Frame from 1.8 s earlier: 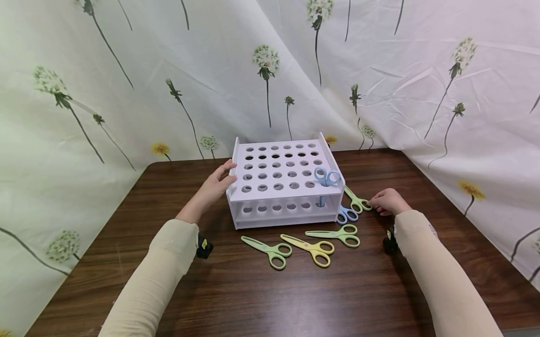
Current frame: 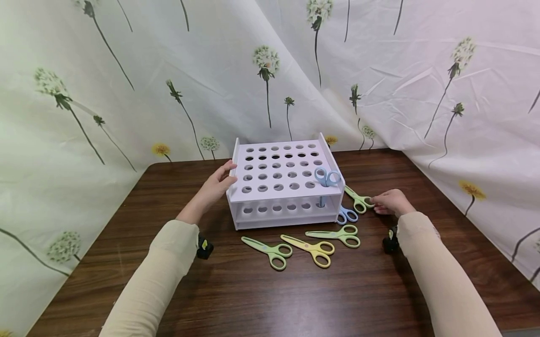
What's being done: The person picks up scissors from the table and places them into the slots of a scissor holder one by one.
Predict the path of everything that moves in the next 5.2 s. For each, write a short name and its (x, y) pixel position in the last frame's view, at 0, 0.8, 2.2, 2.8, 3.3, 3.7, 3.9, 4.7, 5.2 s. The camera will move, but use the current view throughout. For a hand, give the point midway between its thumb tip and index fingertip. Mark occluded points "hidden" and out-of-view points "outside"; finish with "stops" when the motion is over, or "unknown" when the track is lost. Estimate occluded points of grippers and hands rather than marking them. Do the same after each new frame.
light green scissors: (359, 199) (360, 198) (365, 175) (365, 166) (365, 157) (363, 154) (362, 152) (360, 150) (365, 157)
right hand: (360, 202) (360, 199) (367, 178) (368, 170) (370, 159) (369, 154) (369, 151) (365, 146) (363, 143)

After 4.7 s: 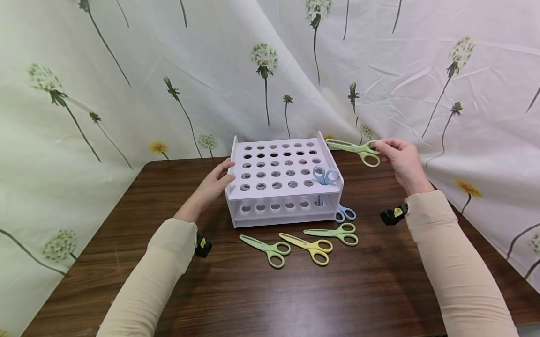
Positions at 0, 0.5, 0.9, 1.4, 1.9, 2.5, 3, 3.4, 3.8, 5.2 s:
light green scissors: (359, 149) (363, 155) (361, 154) (355, 153) (347, 150) (337, 154) (331, 157) (327, 161) (324, 164) (319, 170)
right hand: (364, 144) (361, 142) (360, 139) (353, 136) (344, 133) (329, 135) (323, 139) (318, 142) (315, 146) (308, 155)

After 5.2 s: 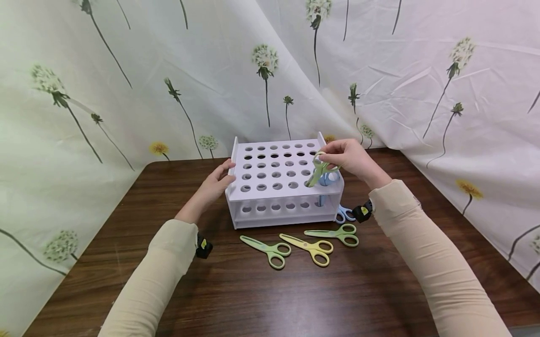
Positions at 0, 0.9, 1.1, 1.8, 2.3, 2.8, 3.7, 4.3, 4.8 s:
light green scissors: (319, 170) (316, 173) (316, 174) (312, 177) stops
right hand: (309, 156) (308, 159) (309, 160) (305, 161) (302, 163) (301, 165) (300, 167) (307, 162) (313, 159)

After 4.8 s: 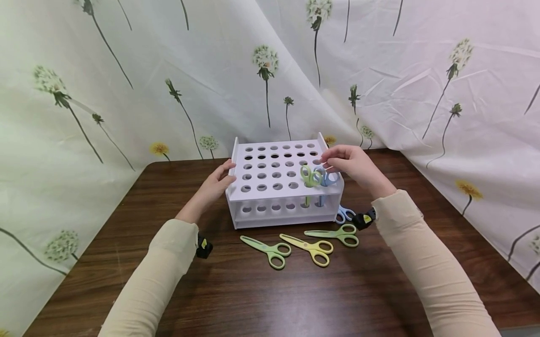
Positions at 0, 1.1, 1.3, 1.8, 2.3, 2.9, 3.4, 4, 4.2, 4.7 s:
right hand: (314, 160) (334, 160) (336, 161) (341, 164) (345, 168) (347, 175) (348, 181) (348, 188) (347, 191) (345, 200)

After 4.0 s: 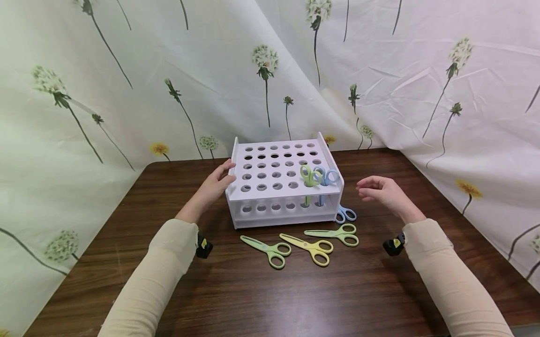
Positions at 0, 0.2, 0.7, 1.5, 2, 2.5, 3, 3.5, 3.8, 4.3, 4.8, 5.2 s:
light blue scissors: (343, 213) (343, 213) (343, 213) (343, 213) (343, 213) (343, 213) (343, 214) (343, 213) (343, 212) (345, 208) (349, 200) (352, 196)
right hand: (348, 188) (347, 191) (345, 199) (344, 211) (342, 213) (341, 218) (342, 220) (342, 221) (342, 219) (344, 214) (350, 205) (353, 202)

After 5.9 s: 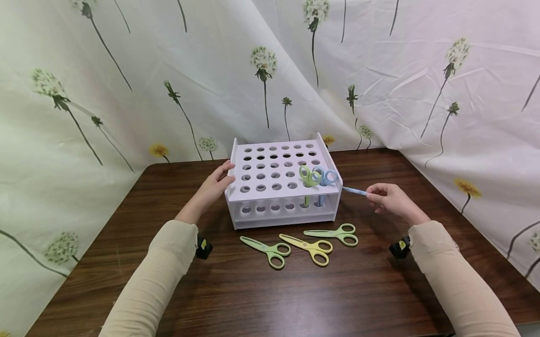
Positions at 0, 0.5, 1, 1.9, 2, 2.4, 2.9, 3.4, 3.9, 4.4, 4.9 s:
light blue scissors: (354, 191) (357, 188) (358, 187) (363, 179) (364, 178) (367, 173) (372, 157) (371, 145) (365, 140) (357, 134) (345, 133)
right hand: (356, 195) (360, 193) (361, 191) (369, 181) (370, 179) (374, 172) (380, 156) (381, 144) (375, 136) (367, 129) (354, 126)

